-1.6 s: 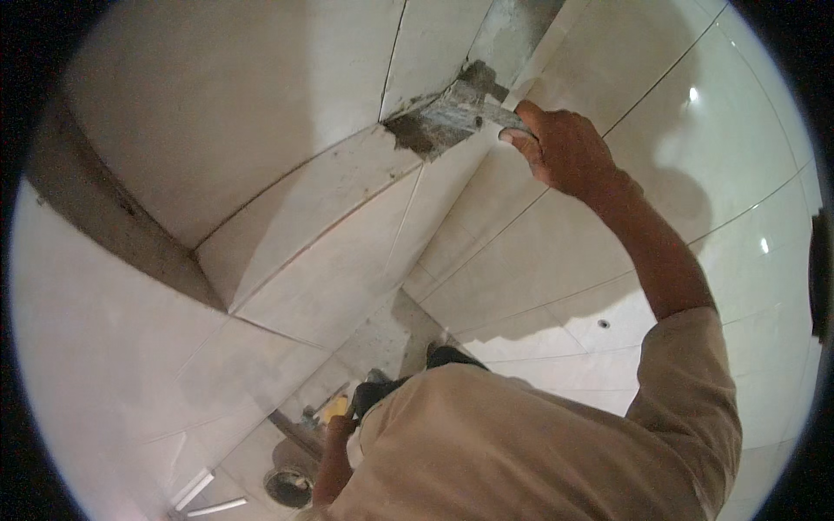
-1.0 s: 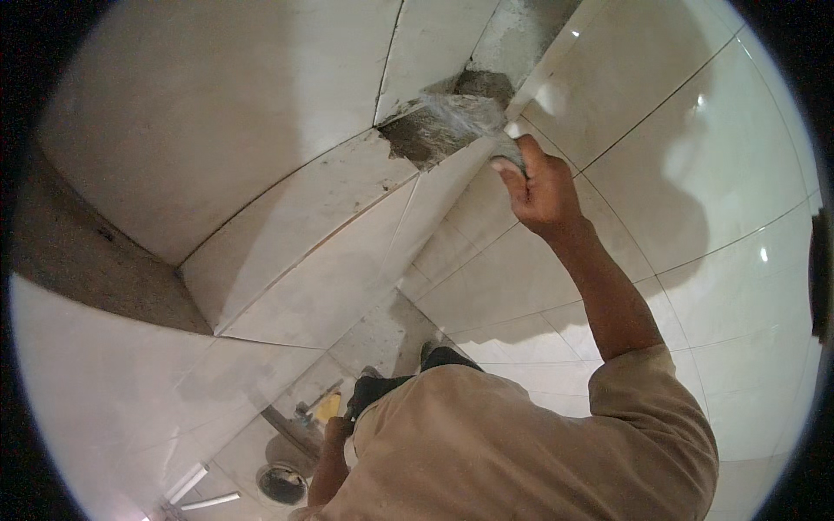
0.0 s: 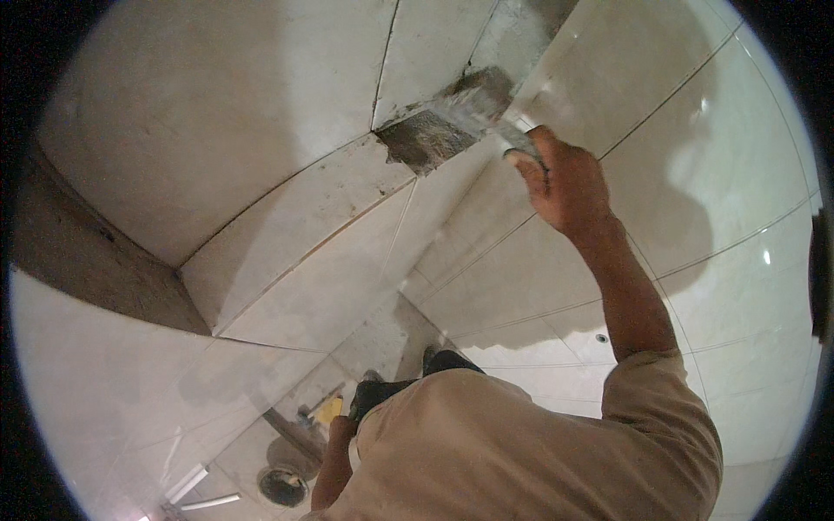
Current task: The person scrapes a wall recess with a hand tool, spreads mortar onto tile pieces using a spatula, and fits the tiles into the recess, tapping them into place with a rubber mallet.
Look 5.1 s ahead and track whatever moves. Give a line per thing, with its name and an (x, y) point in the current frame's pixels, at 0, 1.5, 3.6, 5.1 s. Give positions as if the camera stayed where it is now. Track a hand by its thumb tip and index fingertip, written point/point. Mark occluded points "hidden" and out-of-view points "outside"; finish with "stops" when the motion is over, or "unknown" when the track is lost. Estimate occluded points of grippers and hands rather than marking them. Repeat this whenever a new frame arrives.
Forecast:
small metal hatchet: (495, 121) (504, 109) (482, 121) (545, 273)
left hand: (358, 424)/(352, 428) (357, 425)/(348, 429) (351, 420)/(345, 422) (560, 87)/(534, 88)
right hand: (510, 160)/(531, 145) (523, 148)/(547, 135) (521, 136)/(543, 132) (548, 294)/(541, 292)

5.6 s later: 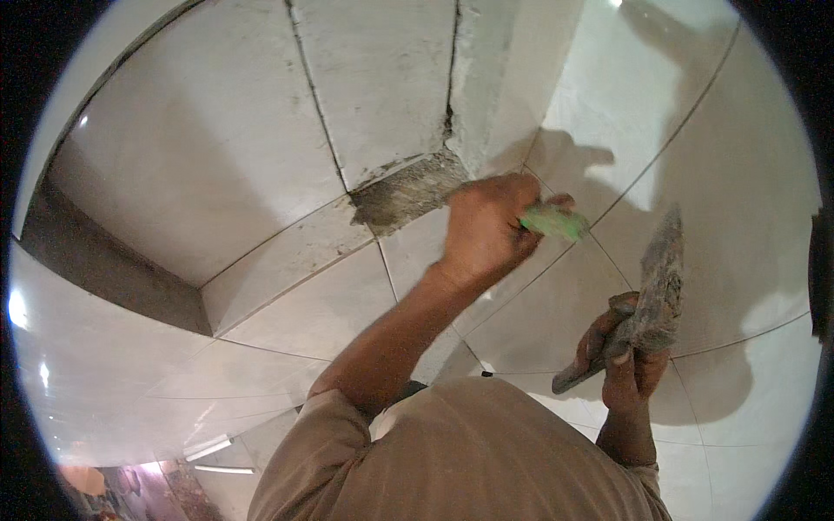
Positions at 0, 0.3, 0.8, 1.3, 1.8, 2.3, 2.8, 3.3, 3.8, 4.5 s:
small metal hatchet: (648, 313) (662, 313) (595, 283) (670, 321) (610, 269) (596, 254) (585, 233) (611, 263) (569, 280) (560, 302)
green-handled scraper: (537, 218) (537, 227) (530, 220) (530, 218) (516, 214) (518, 203) (515, 202) (494, 204) (414, 112) (430, 110)
left hand: (558, 214)/(530, 209) (569, 217)/(543, 217) (568, 214)/(547, 216) (556, 219)/(557, 202) (542, 202)/(528, 195) (529, 199)/(529, 182) (526, 198)/(524, 182) (506, 187)/(486, 164) (436, 140)/(428, 118) (445, 140)/(438, 115)
right hand: (622, 342)/(615, 303) (638, 321)/(638, 280) (579, 316)/(594, 316) (629, 312)/(639, 302) (596, 291)/(601, 263) (573, 282)/(585, 273) (582, 267)/(590, 262) (593, 285)/(600, 265) (559, 303)/(558, 296) (552, 329)/(553, 326)

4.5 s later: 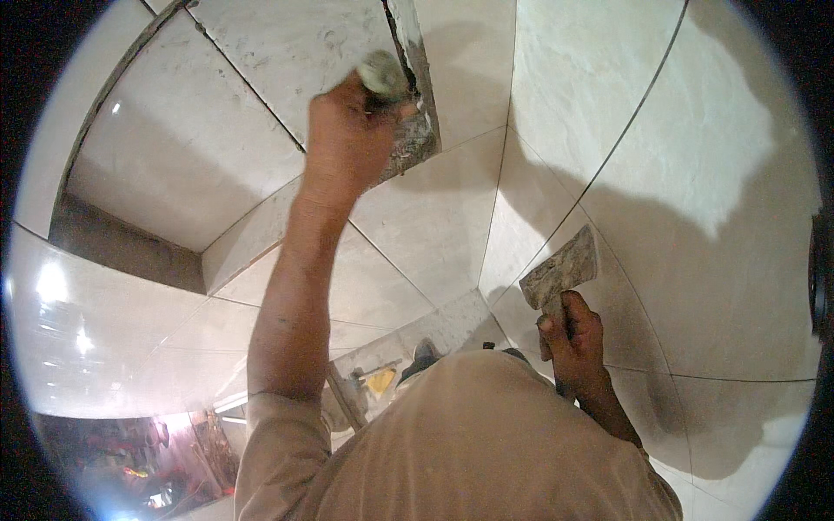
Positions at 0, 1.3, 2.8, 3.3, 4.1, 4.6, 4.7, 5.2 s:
small metal hatchet: (555, 287) (531, 284) (525, 291) (517, 294) (461, 156) (494, 157) (494, 155) (488, 153)
green-handled scraper: (384, 78) (317, 131) (362, 111) (348, 158) (400, 347) (387, 353) stops
left hand: (404, 107)/(394, 82) (335, 151)/(329, 131) (399, 129)/(394, 110) (385, 181)/(375, 151) (397, 361)/(398, 348) (383, 367)/(383, 355) (378, 366)/(378, 355) (377, 363)/(379, 353)
right hand: (540, 317)/(546, 314) (520, 318)/(525, 312) (513, 323)/(517, 316) (502, 331)/(511, 312) (460, 201)/(474, 191) (477, 190)/(501, 182) (478, 188)/(501, 184) (479, 189)/(497, 175)

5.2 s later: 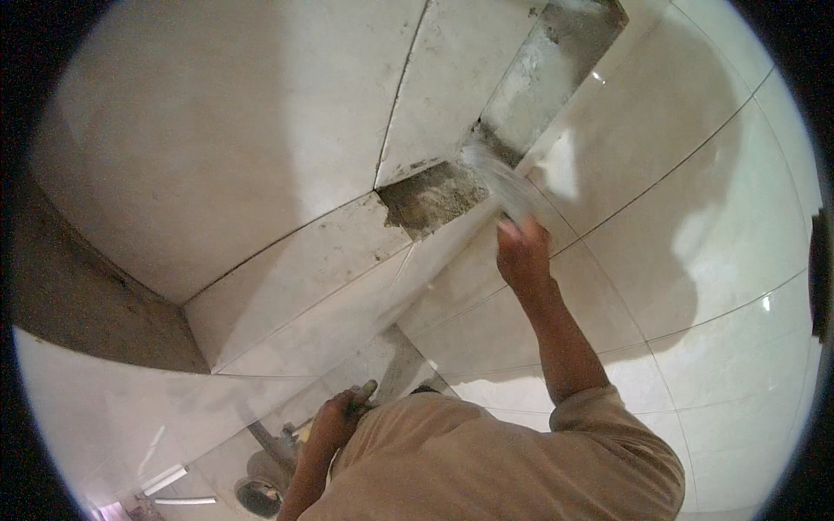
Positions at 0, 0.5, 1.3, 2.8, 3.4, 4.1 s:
small metal hatchet: (508, 195) (513, 190) (511, 190) (513, 195) (527, 218) (487, 199)
green-handled scraper: (361, 396) (366, 394) (367, 391) (376, 388) (383, 391) (392, 391)
left hand: (362, 410)/(357, 399) (364, 410)/(361, 399) (373, 406)/(363, 397) (380, 403)/(371, 395) (383, 399)/(379, 391) (388, 401)/(385, 393)
right hand: (502, 225)/(512, 214) (507, 220)/(511, 227) (504, 224)/(514, 210) (502, 231)/(505, 217) (499, 246)/(505, 223) (490, 246)/(493, 221)

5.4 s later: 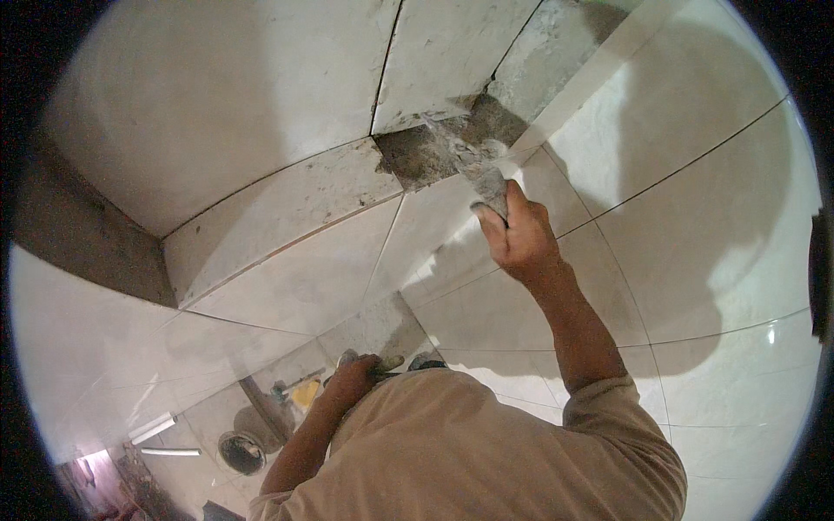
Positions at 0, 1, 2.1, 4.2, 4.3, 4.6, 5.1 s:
small metal hatchet: (480, 175) (522, 209) (485, 196) (458, 176) (462, 177) (477, 172) (496, 136)
right hand: (485, 215)/(498, 193) (480, 238)/(484, 206) (454, 237)/(456, 226) (459, 208)/(447, 225) (451, 207)/(441, 226) (467, 203)/(455, 220) (524, 177)/(532, 141)

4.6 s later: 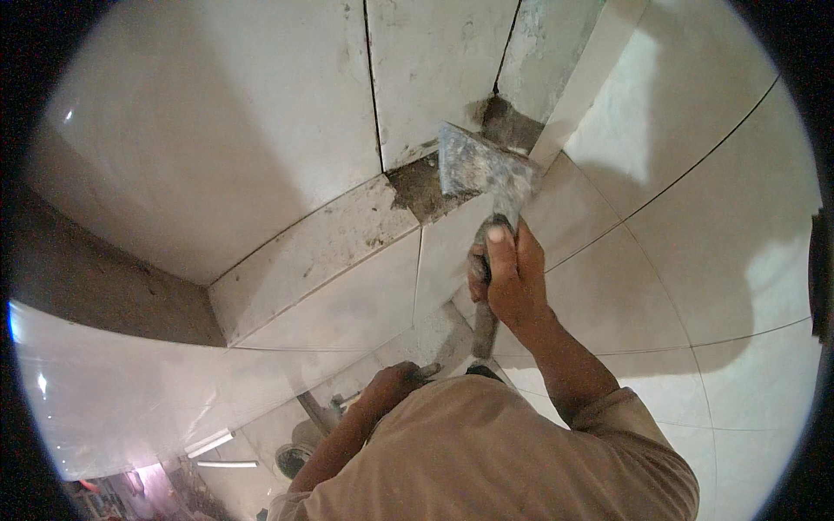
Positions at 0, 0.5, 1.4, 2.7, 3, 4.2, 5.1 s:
small metal hatchet: (499, 189) (505, 156) (480, 170) (484, 183) (476, 209) (494, 195) (517, 169)
right hand: (492, 223)/(484, 238) (538, 197)/(544, 155) (527, 193)/(529, 157) (527, 212)/(525, 173) (526, 223)/(528, 190) (513, 232)/(515, 191) (536, 201)/(547, 169)

